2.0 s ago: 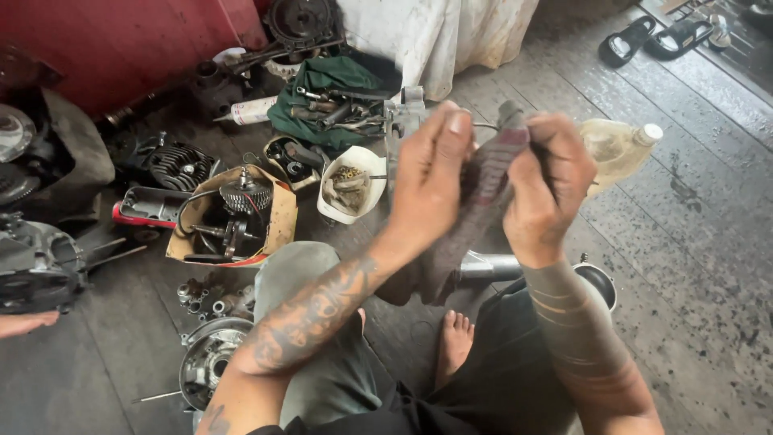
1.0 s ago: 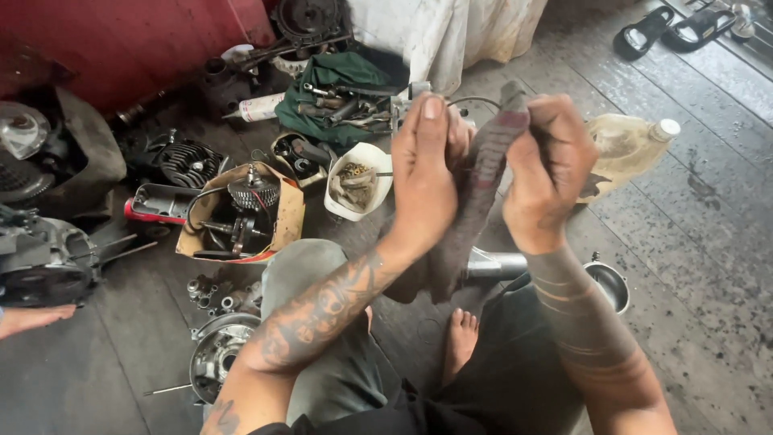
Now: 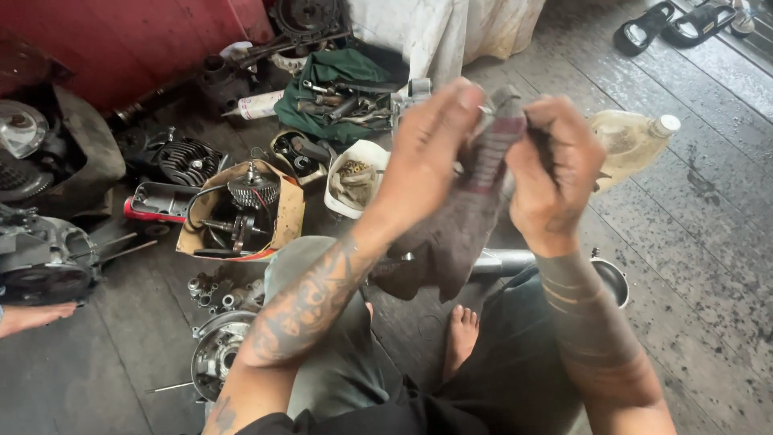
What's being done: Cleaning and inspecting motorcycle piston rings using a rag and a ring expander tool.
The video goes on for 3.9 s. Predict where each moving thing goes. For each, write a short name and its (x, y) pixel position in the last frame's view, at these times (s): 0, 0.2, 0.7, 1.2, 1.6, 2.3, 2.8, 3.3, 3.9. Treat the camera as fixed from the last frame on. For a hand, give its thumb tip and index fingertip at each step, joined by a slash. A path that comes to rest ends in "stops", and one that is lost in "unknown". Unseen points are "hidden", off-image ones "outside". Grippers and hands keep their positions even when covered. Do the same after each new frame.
dirty grey-maroon rag: (459, 217) (458, 212) (461, 214) (455, 219) (453, 221) (464, 215) (453, 215) (443, 217) (445, 212)
thin metal piston ring: (483, 121) (482, 120) (480, 119) hidden hidden (484, 121) (472, 115) (461, 119) (466, 123)
left hand: (466, 99)/(481, 122) (470, 100)/(474, 143) (459, 91)/(472, 137) (474, 100)/(472, 149) (482, 109)/(472, 155) (435, 92)/(451, 147) (451, 92)/(466, 126) (436, 78)/(440, 129) (459, 85)/(462, 137)
right hand: (506, 136)/(505, 130) (506, 127)/(501, 134) (507, 118)/(496, 131) (502, 121)/(502, 138) (493, 127)/(494, 147) (504, 134)/(503, 134) (508, 142)/(511, 132) (494, 140)/(491, 150) (499, 128)/(497, 142)

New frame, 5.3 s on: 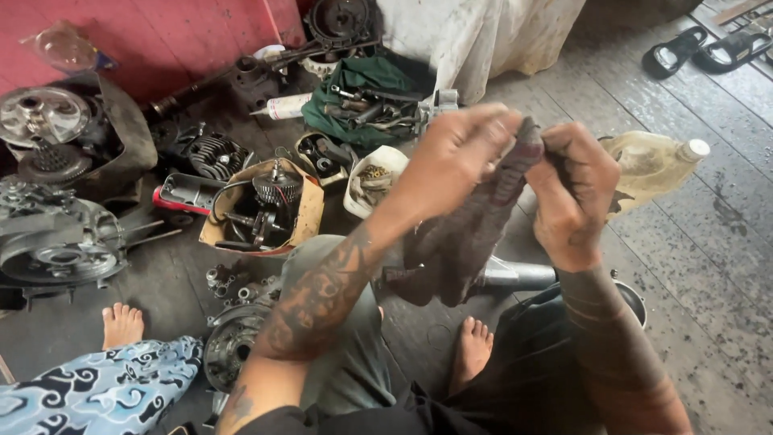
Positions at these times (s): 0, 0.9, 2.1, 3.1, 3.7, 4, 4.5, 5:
dirty grey-maroon rag: (469, 230) (469, 228) (511, 232) (508, 250) (507, 253) (507, 255) (514, 253) (515, 254)
thin metal piston ring: hidden (492, 126) (519, 164) (532, 177) (539, 180) (541, 193) (553, 181) (550, 186)
left hand: (509, 110)/(503, 158) (477, 92)/(483, 121) (490, 124)/(499, 153) (508, 139)/(517, 169) (518, 150)/(515, 179) (518, 157)/(530, 184) (510, 146)/(540, 169) (521, 157)/(525, 192)
right hand: (526, 144)/(520, 161) (535, 153)/(528, 158) (664, 159)/(599, 138) (568, 180)/(572, 165) (562, 179)/(571, 174) (567, 172)/(577, 175) (589, 174)/(597, 169) (578, 185)/(589, 180)

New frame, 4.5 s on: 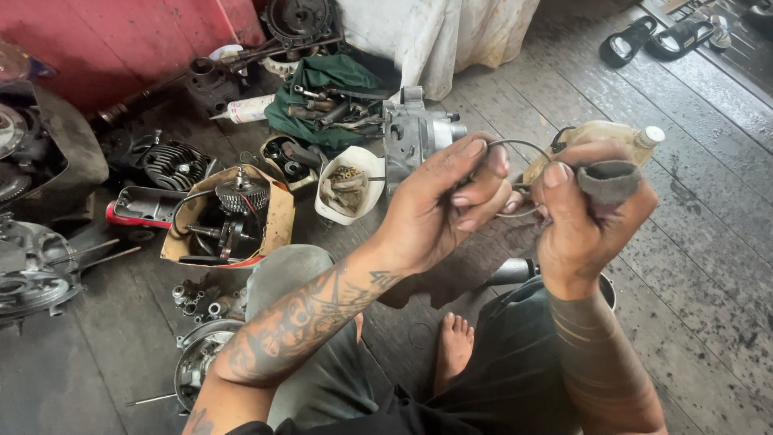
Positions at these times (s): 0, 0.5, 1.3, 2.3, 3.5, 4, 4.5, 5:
left hand: (473, 147)/(502, 169) (484, 157)/(489, 191) (480, 151)/(486, 183) (481, 153)/(479, 187) (475, 159)/(513, 145) (483, 165)/(509, 158) (473, 171)/(502, 146) (479, 169)/(488, 190)
right hand: (549, 171)/(556, 165) (539, 182)/(550, 176) (531, 180)/(537, 179) (539, 174)/(541, 176) (565, 178)/(568, 171) (565, 182)/(574, 170) (549, 176)/(560, 163) (535, 184)/(543, 168)

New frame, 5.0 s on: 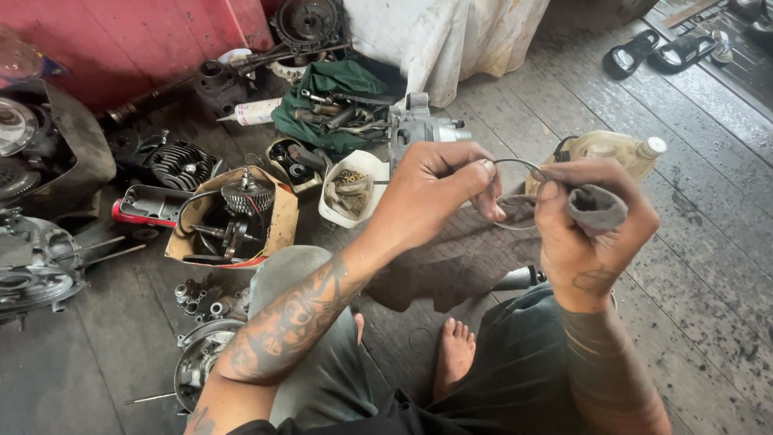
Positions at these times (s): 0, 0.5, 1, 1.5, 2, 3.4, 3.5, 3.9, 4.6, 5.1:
dirty grey-maroon rag: (483, 256) (476, 256) (478, 256) (471, 260) (467, 261) (468, 260) (468, 260) (468, 262) (470, 263) (474, 257)
thin metal piston ring: (513, 193) (508, 196) (516, 197) (503, 203) (499, 213) (502, 210) (501, 210) (496, 218) (501, 217) (515, 213)
left hand: (486, 172)/(495, 193) (496, 171)/(495, 194) (503, 171)/(504, 193) (491, 182)/(506, 179) (495, 190)/(500, 192) (495, 189)/(508, 178) (494, 192)/(504, 181) (496, 201)/(507, 189) (497, 205)/(508, 185) (497, 182)/(515, 176)
right hand: (541, 187)/(549, 172) (532, 191)/(537, 176) (537, 193)/(541, 176) (520, 198)/(526, 184) (515, 199)/(523, 185) (518, 203)/(528, 184) (520, 206)/(528, 186) (524, 207)/(531, 189) (524, 205)/(532, 189) (551, 191)/(561, 182)

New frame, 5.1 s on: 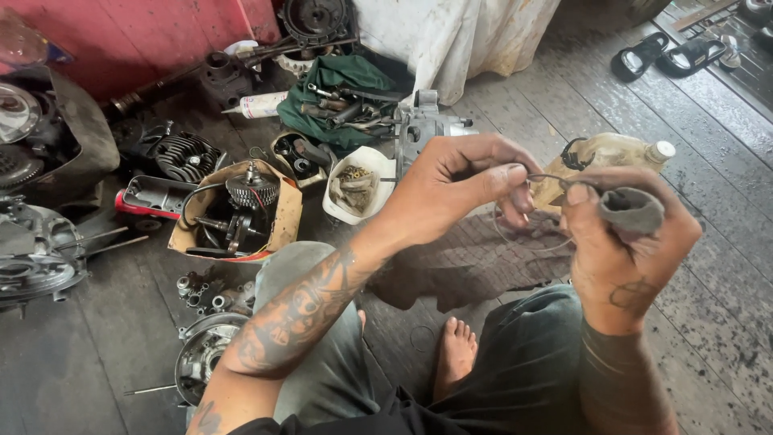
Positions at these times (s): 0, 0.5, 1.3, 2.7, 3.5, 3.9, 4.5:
dirty grey-maroon rag: (489, 256) (489, 254) (522, 250) outside outside stops
thin metal piston ring: (534, 213) (538, 210) (529, 163) hidden (436, 198) (455, 209) (450, 206)
left hand: (519, 180)/(537, 174) (515, 181)/(532, 174) (508, 150)/(525, 139) (392, 132)/(405, 145) (425, 183)/(430, 177) (442, 189)/(446, 187) (439, 184)/(442, 183)
right hand: (571, 192)/(582, 182) (575, 194)/(587, 187) (649, 173)/(647, 158) outside outside outside outside

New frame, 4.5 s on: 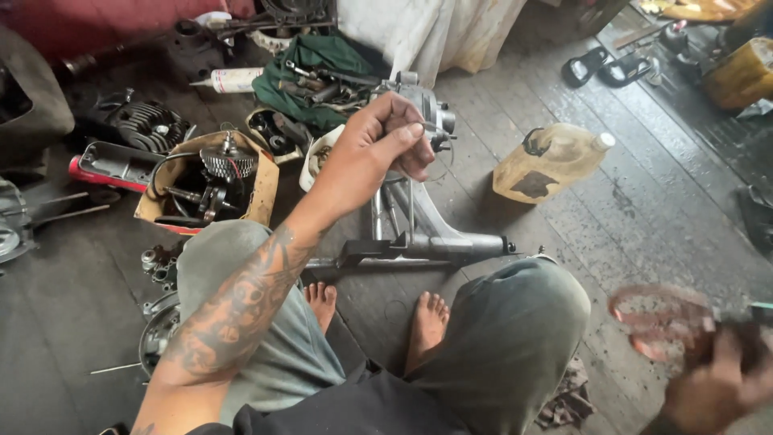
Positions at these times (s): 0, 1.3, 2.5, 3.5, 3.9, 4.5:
thin metal piston ring: (425, 151) (420, 161) (437, 144) (398, 138) (401, 146) (413, 135)
orange-handled scissors: (676, 326) (472, 87) (621, 135) (557, 141) (548, 146) (497, 157)
left hand: (416, 129)/(419, 129) (446, 135)/(436, 155) (414, 126)/(433, 114) (394, 125)/(398, 116) (388, 132)/(394, 124) (398, 128)/(404, 121)
right hand: (732, 337)/(738, 327) (471, 138)/(435, 137) (605, 141)/(605, 119) (507, 160)/(513, 163) (506, 174)/(510, 171) (475, 166)/(482, 169)

